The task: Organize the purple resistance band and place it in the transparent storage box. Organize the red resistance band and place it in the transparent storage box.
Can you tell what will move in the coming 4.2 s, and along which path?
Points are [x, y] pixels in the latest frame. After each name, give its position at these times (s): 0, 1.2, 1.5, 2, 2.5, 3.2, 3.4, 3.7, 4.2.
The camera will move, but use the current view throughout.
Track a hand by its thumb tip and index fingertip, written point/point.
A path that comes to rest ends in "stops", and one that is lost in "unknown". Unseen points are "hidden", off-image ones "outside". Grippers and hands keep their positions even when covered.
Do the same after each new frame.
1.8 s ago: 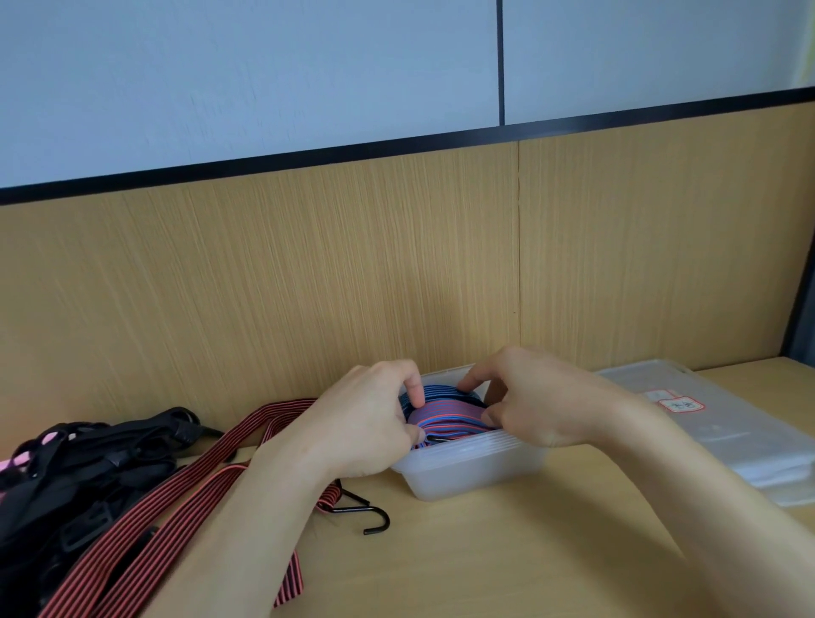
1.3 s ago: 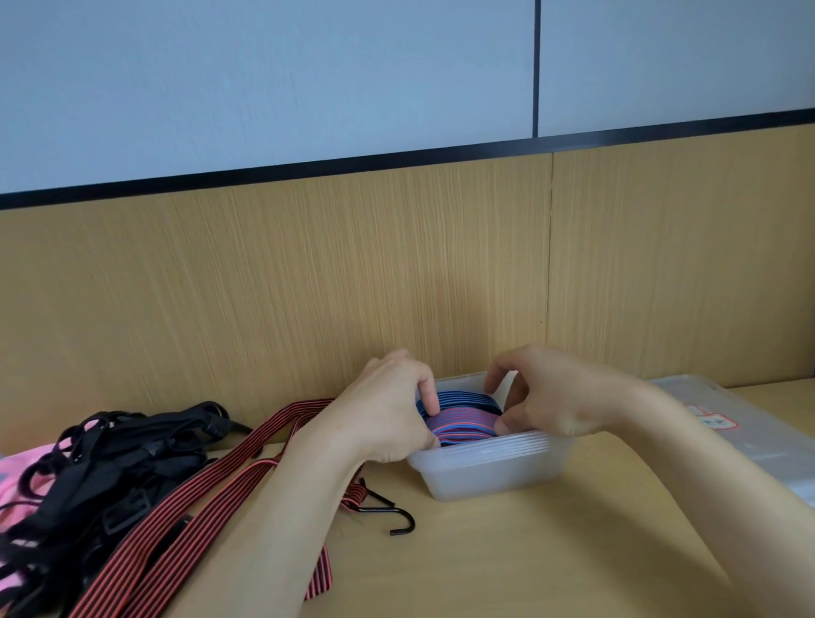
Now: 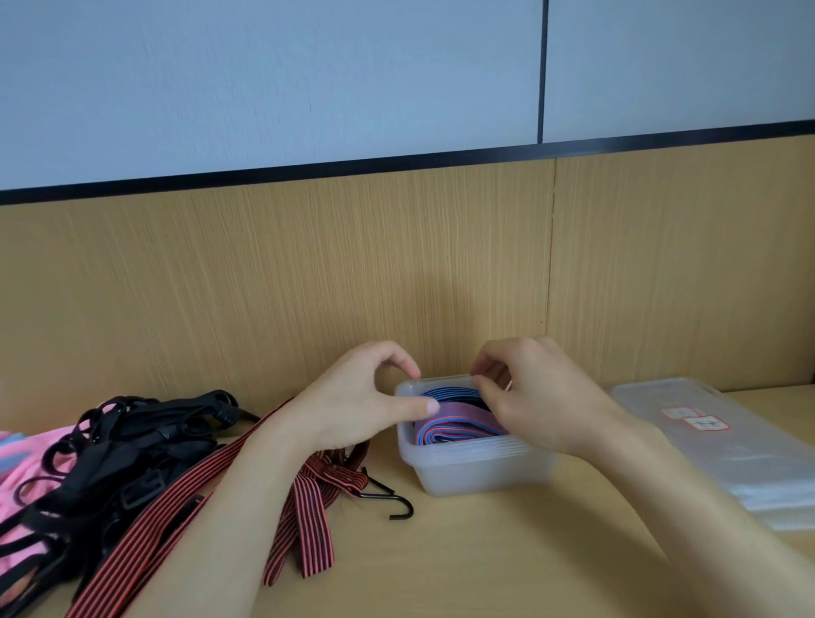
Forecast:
purple striped resistance band: [457, 424] [460, 458] stops
red striped resistance band with hooks: [191, 484] [241, 460] [233, 453] [254, 431] [253, 358] [366, 446] [348, 444] [312, 412] [301, 408]
left hand: [435, 406]/[420, 379] [280, 531]/[282, 489] [307, 532]/[276, 477] [250, 499]/[245, 454] [244, 433]/[196, 396] [338, 439]/[328, 439] [311, 416]/[315, 425] [286, 390]/[295, 381] [301, 341]/[312, 322]
right hand: [479, 375]/[473, 383] [342, 475]/[324, 455] [337, 434]/[333, 414] [380, 388]/[374, 381] [464, 336]/[453, 342] [455, 337]/[442, 332] [445, 339]/[434, 335] [431, 344]/[424, 340] [405, 360]/[406, 347]

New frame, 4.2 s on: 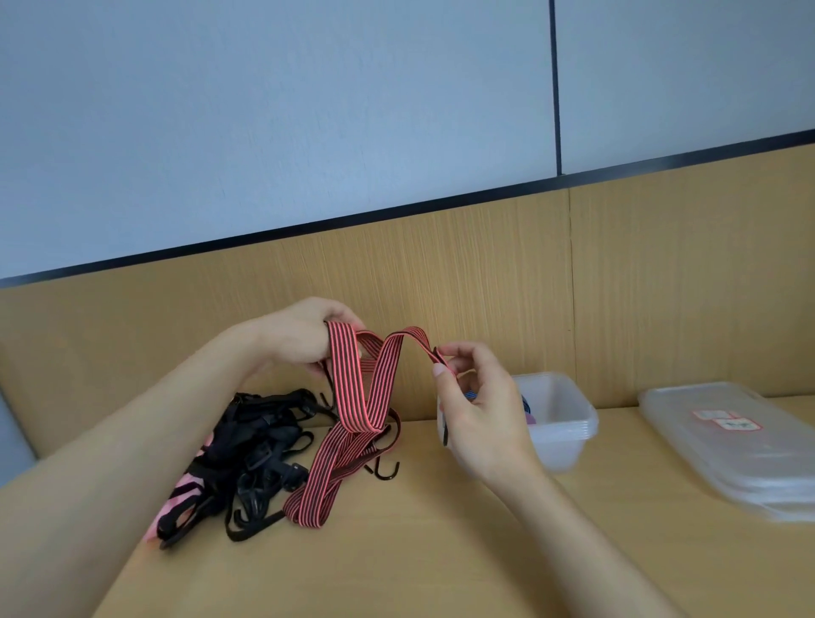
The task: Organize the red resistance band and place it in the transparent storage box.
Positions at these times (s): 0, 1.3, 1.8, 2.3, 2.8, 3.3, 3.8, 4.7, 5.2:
red striped resistance band with hooks: [363, 401] [408, 536] [370, 522] [346, 493] [408, 595] [344, 548] [437, 594] outside [455, 586]
left hand: [361, 349]/[369, 335] [293, 297]/[288, 284] [282, 287]/[329, 272] [272, 229]/[304, 234] [256, 240]/[256, 217] [302, 236]/[288, 244] [356, 186]/[352, 192] [338, 120]/[386, 167] [357, 143]/[391, 154]
right hand: [437, 362]/[437, 352] [482, 252]/[501, 248] [455, 211]/[461, 242] [463, 198]/[450, 215] [493, 245]/[497, 250] [482, 247]/[484, 238] [405, 178]/[403, 182] [438, 136]/[434, 133] [431, 100]/[425, 92]

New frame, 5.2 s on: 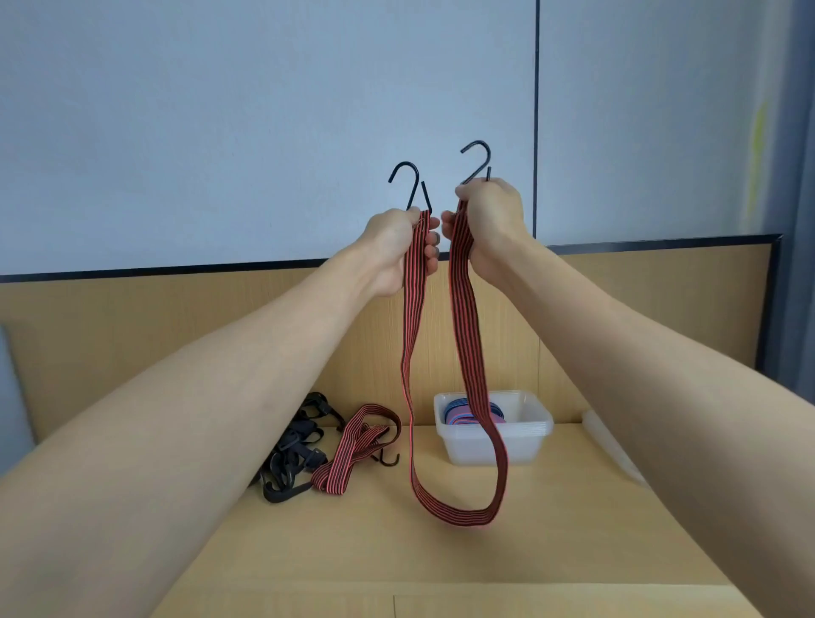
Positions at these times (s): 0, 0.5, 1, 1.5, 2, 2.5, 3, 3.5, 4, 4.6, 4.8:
red striped resistance band with hooks: [458, 516] [431, 509] [407, 468] [405, 430] [401, 429] [385, 456] [393, 435] [439, 416] [414, 423] [434, 424] [438, 426]
left hand: [412, 216]/[436, 227] [412, 213]/[435, 227] [422, 229]/[447, 241] [440, 285]/[458, 290] [426, 317]/[439, 320] [424, 378]/[436, 382] [417, 368]/[422, 371] [411, 372]/[413, 375] [416, 375]/[412, 378] [406, 389]/[419, 379] [400, 393]/[406, 382]
right hand: [465, 199]/[463, 195] [459, 205]/[444, 201] [427, 200]/[449, 203] [439, 258]/[442, 261] [437, 313]/[424, 304] [423, 383]/[418, 364] [400, 399]/[421, 421] [432, 379]/[435, 399] [409, 401]/[425, 415] [429, 381]/[427, 385] [434, 377]/[438, 383]

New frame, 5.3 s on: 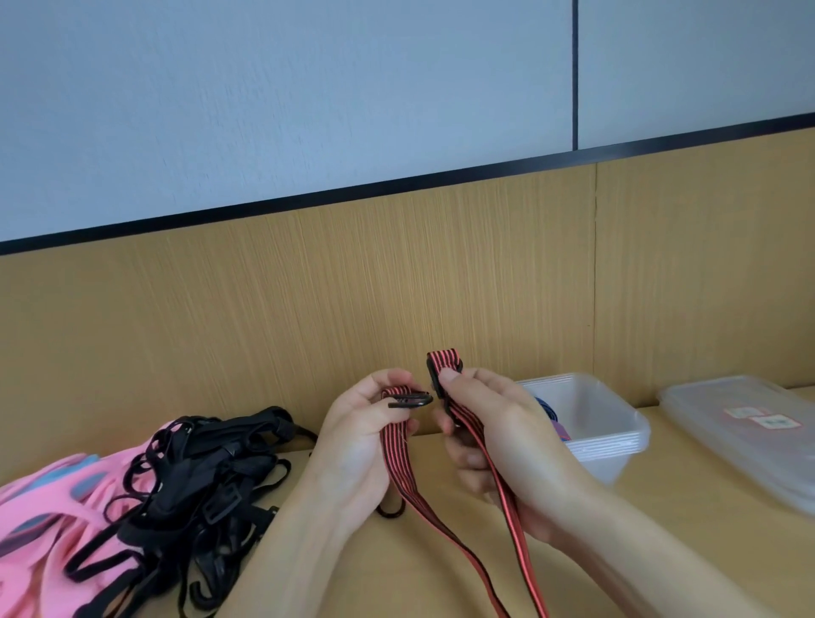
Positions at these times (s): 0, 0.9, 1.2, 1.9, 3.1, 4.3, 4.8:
red striped resistance band with hooks: [478, 446] [417, 431] [438, 428] [432, 436] [433, 429] [412, 417] [433, 400]
left hand: [414, 413]/[420, 382] [430, 398]/[442, 405] [444, 400]/[464, 394] [445, 408]/[466, 395] [448, 416]/[487, 392] [390, 359]/[407, 356] [421, 374]/[449, 387]
right hand: [435, 376]/[446, 399] [448, 390]/[457, 374] [463, 378]/[469, 366] [427, 382]/[432, 414] [464, 351]/[466, 383] [451, 371]/[467, 368] [443, 378]/[468, 378]

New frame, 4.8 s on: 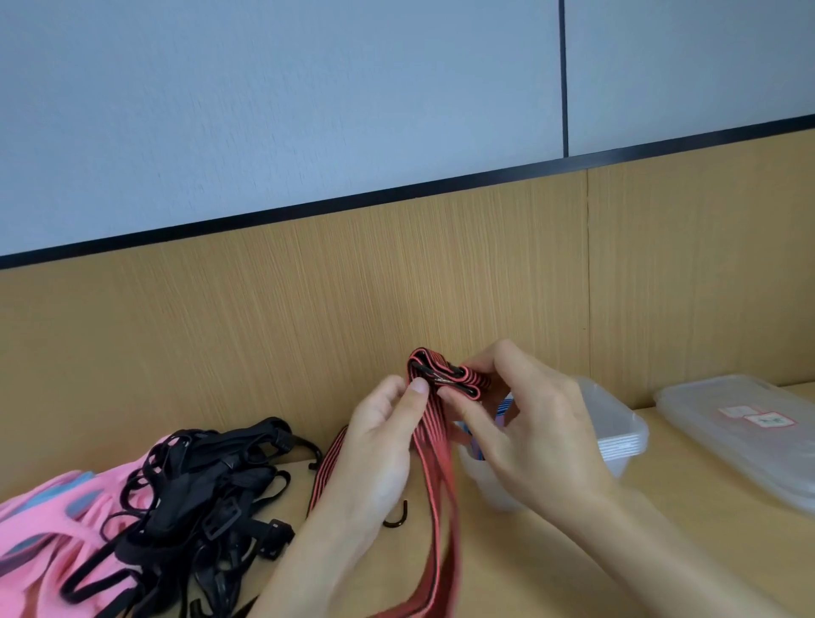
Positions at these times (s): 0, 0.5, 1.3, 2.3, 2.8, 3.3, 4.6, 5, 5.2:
red striped resistance band with hooks: [433, 408] [432, 416] [430, 410] [441, 410] [449, 397] [425, 408] [438, 425] [445, 406] [447, 398]
left hand: [421, 381]/[449, 394] [434, 386]/[467, 388] [446, 396]/[470, 404] [435, 385]/[457, 443] unknown
right hand: [443, 386]/[468, 385] [425, 409]/[445, 395] [428, 418]/[443, 410] [454, 377]/[457, 343] [468, 371]/[480, 344] [442, 430]/[444, 400] [440, 436]/[409, 402] [444, 395]/[448, 361] [447, 387]/[460, 346]

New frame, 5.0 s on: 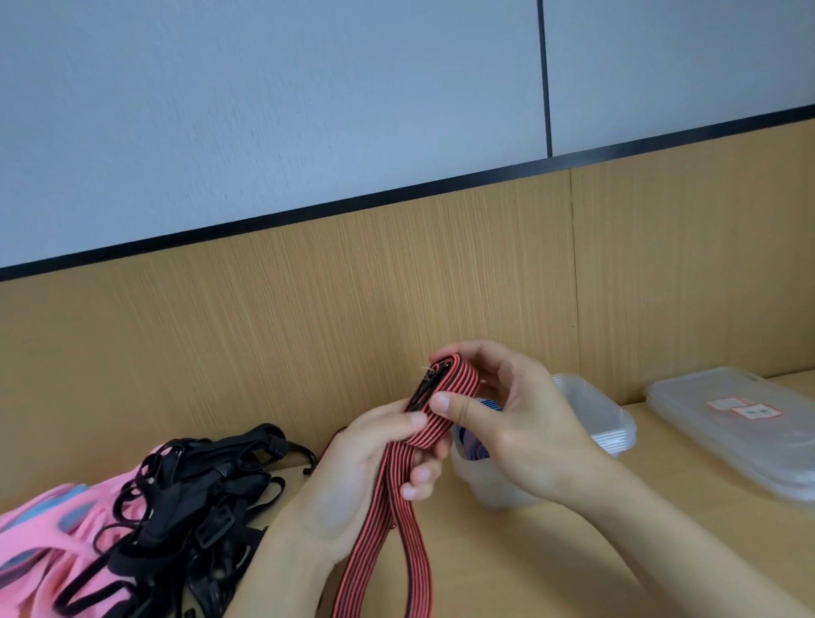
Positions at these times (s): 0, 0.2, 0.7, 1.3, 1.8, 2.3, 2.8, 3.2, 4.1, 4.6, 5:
red striped resistance band with hooks: [433, 408] [435, 400] [427, 410] [423, 414] [421, 419] [432, 399] [436, 392] [442, 381] [442, 406] [448, 402] [524, 354]
left hand: [436, 423]/[458, 424] [415, 424]/[454, 416] [423, 423]/[444, 414] [440, 414]/[456, 407] [430, 473]/[453, 428] [397, 469]/[444, 376] [431, 430]/[437, 370] [431, 418]/[416, 349] [403, 380]/[411, 390] [411, 380]/[420, 390] [493, 476]/[490, 426]
right hand: [432, 397]/[434, 363] [435, 389]/[446, 348] [415, 411]/[439, 375] [421, 429]/[407, 383] [432, 422]/[417, 349] [438, 418]/[433, 372] [432, 416]/[442, 350] [429, 404]/[438, 351] [427, 430]/[453, 382] [430, 427]/[458, 378] [513, 368]/[546, 341]

